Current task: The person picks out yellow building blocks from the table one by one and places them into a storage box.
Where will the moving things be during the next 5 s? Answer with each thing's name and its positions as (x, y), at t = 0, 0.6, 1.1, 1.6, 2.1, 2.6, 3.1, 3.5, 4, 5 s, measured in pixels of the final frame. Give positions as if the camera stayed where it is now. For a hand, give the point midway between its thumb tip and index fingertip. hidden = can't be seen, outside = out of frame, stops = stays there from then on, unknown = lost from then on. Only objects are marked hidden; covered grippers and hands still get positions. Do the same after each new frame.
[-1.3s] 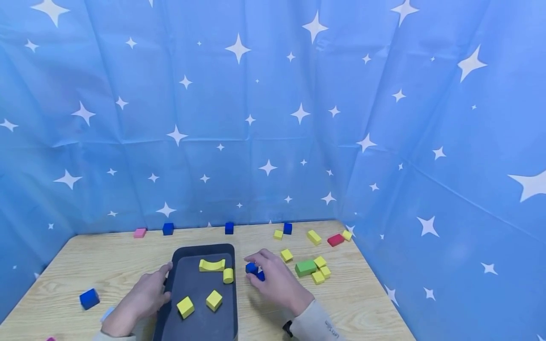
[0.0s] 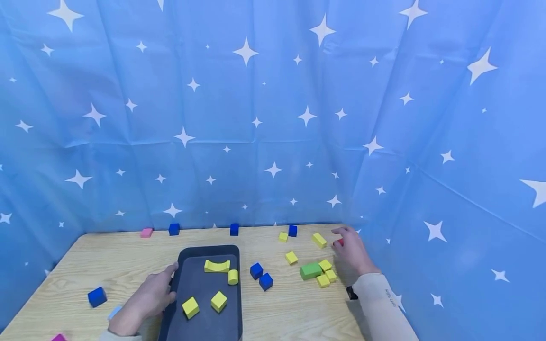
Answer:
yellow cylinder block: (352, 239) (351, 240) (352, 247) (351, 253) (345, 255) (328, 255) (292, 261) (263, 274) (234, 299) (226, 318)
right hand: (340, 237) (356, 240) (358, 249) (356, 255) (348, 255) (332, 254) (294, 264) (265, 279) (236, 303) (224, 321)

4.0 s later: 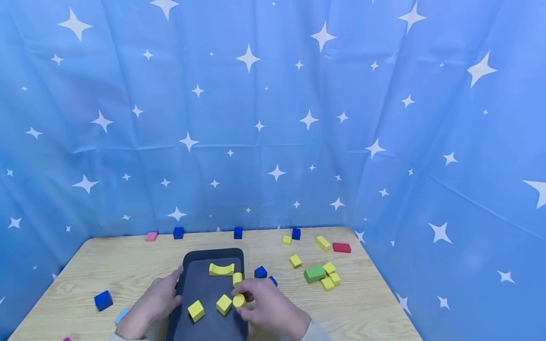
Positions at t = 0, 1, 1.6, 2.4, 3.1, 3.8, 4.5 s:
yellow cylinder block: (239, 301) (230, 320) stops
small yellow square block: (287, 240) (287, 240) (287, 240) (287, 240) (283, 241) (284, 247) (282, 252)
right hand: (240, 305) (229, 323) (236, 303) (271, 257) (285, 242) (288, 250) (285, 255)

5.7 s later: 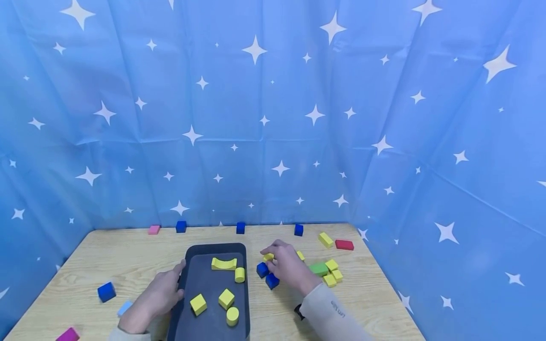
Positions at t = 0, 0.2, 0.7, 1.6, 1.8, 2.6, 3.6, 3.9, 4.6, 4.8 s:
small yellow square block: (268, 257) (265, 260) (257, 269) (240, 288) (240, 288) (237, 298) stops
right hand: (270, 259) (267, 263) (258, 272) (240, 290) (240, 291) (246, 285) (279, 257) (291, 253) (300, 257) (299, 258)

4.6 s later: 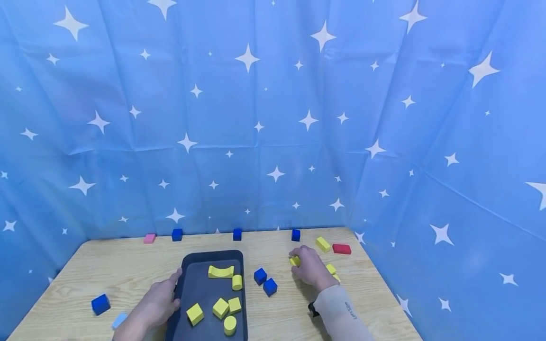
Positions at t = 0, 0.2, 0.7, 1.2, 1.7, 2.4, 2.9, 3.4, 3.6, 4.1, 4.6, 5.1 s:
yellow cube block: (294, 260) (294, 260) (291, 262) (280, 261) (267, 260) (237, 271) (226, 280) (223, 284) (223, 286) stops
right hand: (297, 262) (297, 263) (293, 264) (283, 263) (267, 264) (238, 274) (227, 284) (225, 287) (223, 286) (227, 281) (240, 274) (253, 266)

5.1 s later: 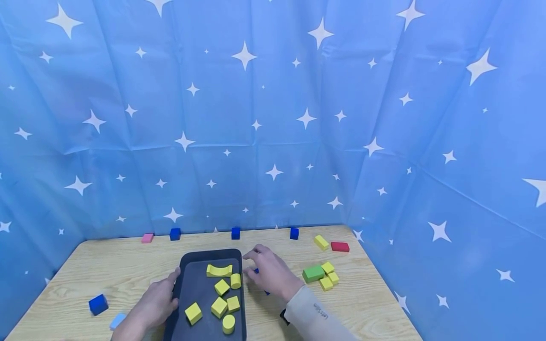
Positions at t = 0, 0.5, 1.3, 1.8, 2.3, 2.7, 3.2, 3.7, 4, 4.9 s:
long yellow rectangular block: (322, 242) (322, 242) (322, 242) (322, 242) (314, 246) (312, 248) (308, 247) (299, 244) (289, 243) (254, 252)
right hand: (251, 265) (273, 255) (310, 242) (318, 240) (321, 248) (319, 250) (313, 247) (302, 245) (293, 245) (257, 253)

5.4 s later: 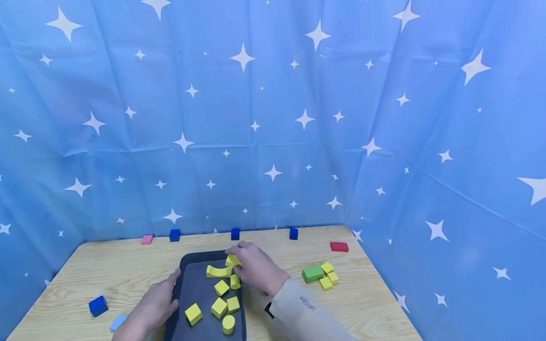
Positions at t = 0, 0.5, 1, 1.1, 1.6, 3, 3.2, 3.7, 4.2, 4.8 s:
long yellow rectangular block: (233, 260) (216, 269) (204, 278) (202, 281) (200, 290) stops
right hand: (236, 262) (219, 270) (207, 280) (205, 282) (205, 286) (279, 270) (294, 267) (321, 264) (325, 268) (325, 268)

